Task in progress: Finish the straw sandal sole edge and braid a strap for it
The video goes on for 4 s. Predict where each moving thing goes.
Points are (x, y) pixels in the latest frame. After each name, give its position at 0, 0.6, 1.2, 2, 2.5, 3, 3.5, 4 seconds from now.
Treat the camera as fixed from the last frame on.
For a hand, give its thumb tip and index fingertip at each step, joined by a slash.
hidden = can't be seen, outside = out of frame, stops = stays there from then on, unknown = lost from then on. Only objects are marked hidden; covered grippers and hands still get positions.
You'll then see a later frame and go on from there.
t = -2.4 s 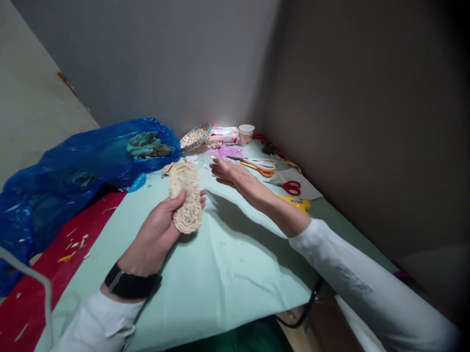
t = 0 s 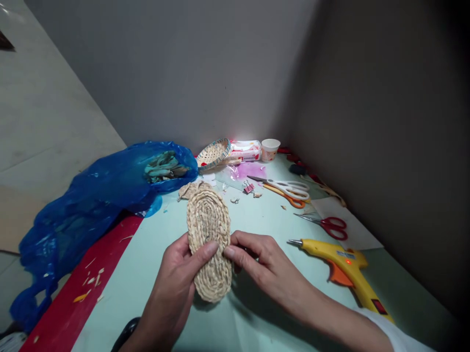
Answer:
woven straw sole: (209, 244) (217, 250) (227, 262) (227, 271) stops
left hand: (220, 239)/(218, 225) (228, 246)/(224, 233) (222, 237)/(221, 239) (223, 298)/(218, 253) (217, 294)/(216, 252) (191, 276)/(196, 249) unknown
right hand: (225, 247)/(237, 266) (229, 248)/(236, 264) (235, 244)/(242, 257) (233, 313)/(232, 250) (224, 311)/(219, 235) (235, 254)/(233, 218) (292, 196)/(294, 191) (310, 192)/(308, 192)

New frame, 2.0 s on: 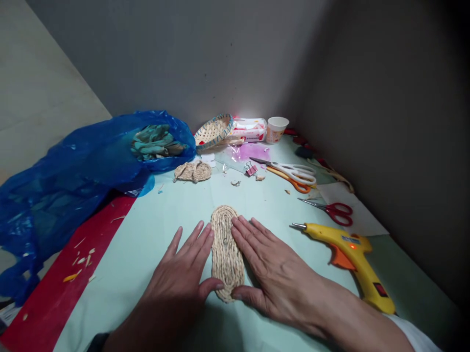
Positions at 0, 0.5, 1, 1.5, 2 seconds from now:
left hand: (221, 279)/(216, 235) (215, 275)/(214, 235) (188, 259)/(194, 231) unknown
right hand: (232, 294)/(231, 233) (223, 293)/(218, 218) (236, 238)/(233, 201) (296, 179)/(298, 175) (317, 176)/(314, 176)

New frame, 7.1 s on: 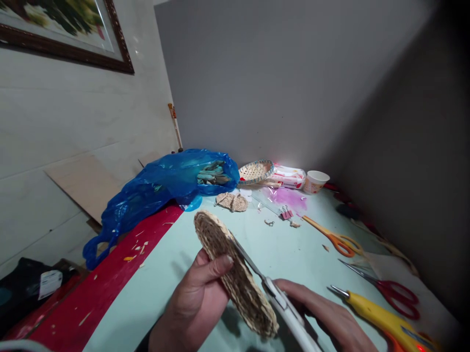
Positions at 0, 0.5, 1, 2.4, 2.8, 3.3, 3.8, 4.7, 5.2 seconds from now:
woven straw sole: (235, 274) (237, 276) (237, 273) (128, 194) (200, 229) (202, 232) (199, 231) (193, 222) (196, 220)
white-handled scissors: hidden hidden (312, 261) hidden (357, 244) stops
straw sandal with straps: (231, 202) (231, 202) (231, 202) (231, 202) (225, 196) (232, 203) (224, 210) (220, 224) (221, 224)
left hand: (234, 252)/(224, 241) (241, 255)/(239, 234) (254, 270)/(246, 267) (142, 189)/(144, 176) (210, 217)/(211, 205) (209, 216)/(213, 210) (207, 214)/(212, 211) (201, 209)/(200, 204) (200, 211)/(202, 202)

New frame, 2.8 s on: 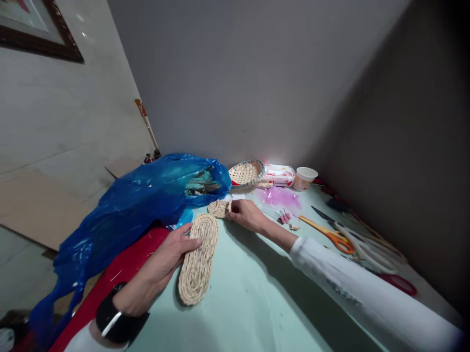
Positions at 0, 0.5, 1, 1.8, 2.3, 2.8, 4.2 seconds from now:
woven straw sole: (198, 259) (201, 262) (198, 264) (188, 249) (190, 245) (191, 244) (153, 248)
straw sandal with straps: (220, 208) (230, 217) (222, 226) (221, 248) (221, 246) (224, 210) (224, 209)
left hand: (209, 242)/(206, 223) (207, 240)/(209, 228) (205, 239)/(208, 231) (195, 233)/(192, 222) (195, 234)/(194, 220) (194, 236)/(195, 222) (153, 234)/(159, 213)
right hand: (228, 215)/(232, 212) (244, 212)/(236, 214) (229, 215)/(223, 215) (230, 232)/(225, 235) (231, 232)/(226, 233) (234, 203)/(231, 203) outside

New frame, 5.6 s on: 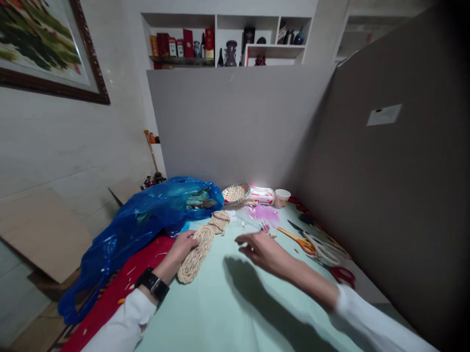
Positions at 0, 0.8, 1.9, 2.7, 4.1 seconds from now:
white-handled scissors: (317, 244) (317, 244) hidden (305, 245) (314, 243)
pale straw strip: hidden hidden hidden (334, 236) (281, 264)
orange scissors: (300, 242) (300, 242) (300, 242) (294, 227) (296, 231)
left hand: (203, 233)/(204, 230) (196, 212)/(197, 210) (287, 241)/(285, 245) (300, 241)/(294, 234) (291, 271)/(291, 272)
right hand: (242, 249)/(237, 247) (223, 213)/(221, 210) unknown

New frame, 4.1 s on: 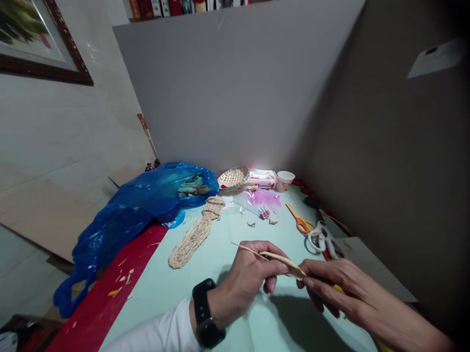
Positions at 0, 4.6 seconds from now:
blue plastic bag: (136, 205) (161, 189)
left hand: (290, 268)/(291, 268) (154, 184)/(148, 181)
right hand: (302, 281)/(316, 305) (192, 184)/(193, 180)

